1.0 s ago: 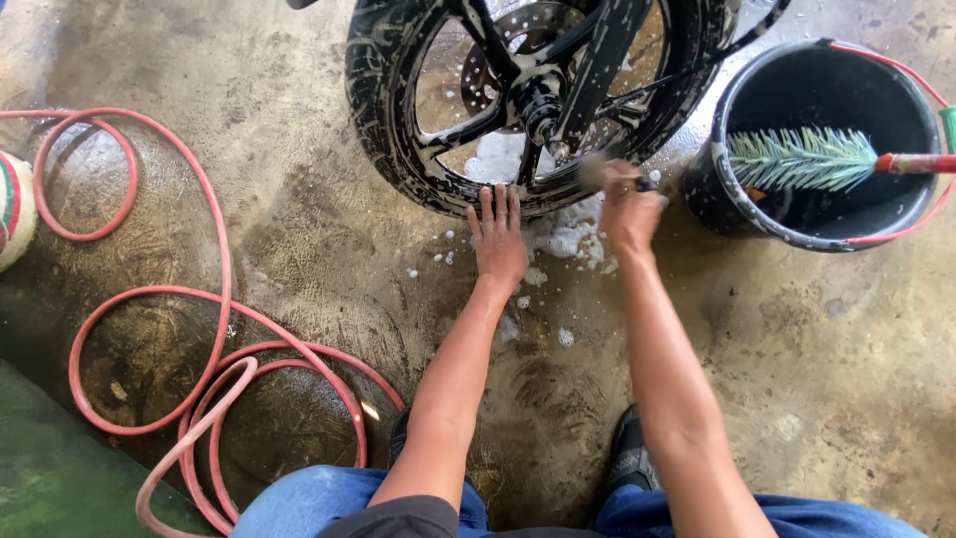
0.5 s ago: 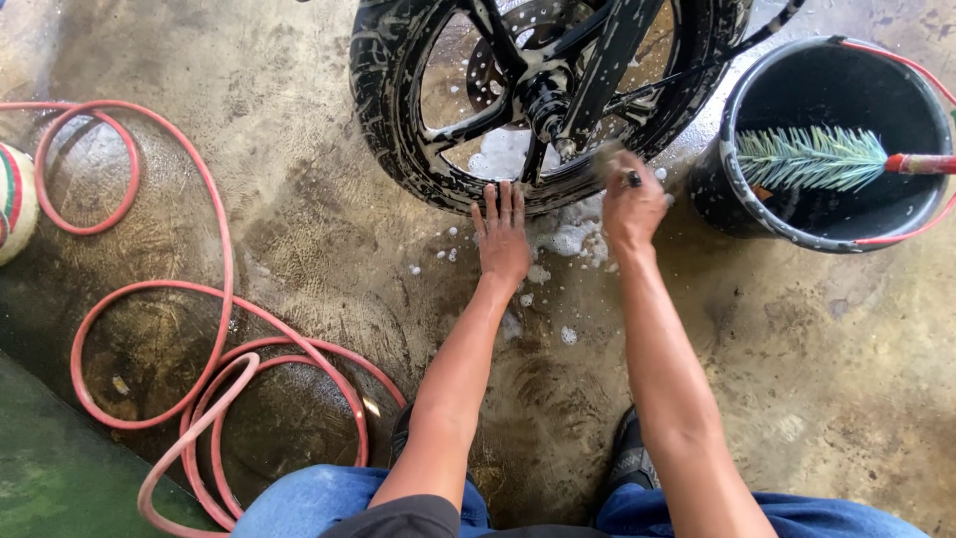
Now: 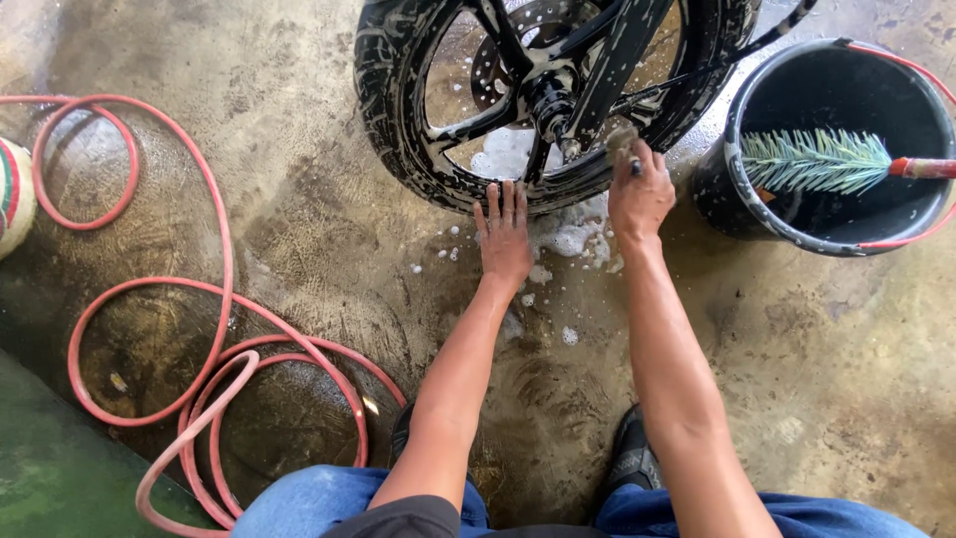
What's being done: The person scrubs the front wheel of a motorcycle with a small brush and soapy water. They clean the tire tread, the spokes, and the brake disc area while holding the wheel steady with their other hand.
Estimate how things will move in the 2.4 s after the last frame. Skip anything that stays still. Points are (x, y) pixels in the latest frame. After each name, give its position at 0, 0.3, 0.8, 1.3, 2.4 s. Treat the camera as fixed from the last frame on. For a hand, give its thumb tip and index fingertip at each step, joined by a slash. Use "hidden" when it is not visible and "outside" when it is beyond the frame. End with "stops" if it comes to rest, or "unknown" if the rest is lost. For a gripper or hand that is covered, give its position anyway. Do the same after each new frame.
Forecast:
small wooden-handled brush: (626, 151) (579, 177) (579, 183) (574, 192) (545, 189)
right hand: (624, 154)/(629, 143) (563, 182)/(560, 173) (572, 177)/(568, 180) (558, 189)/(556, 178) (534, 190)/(538, 175)

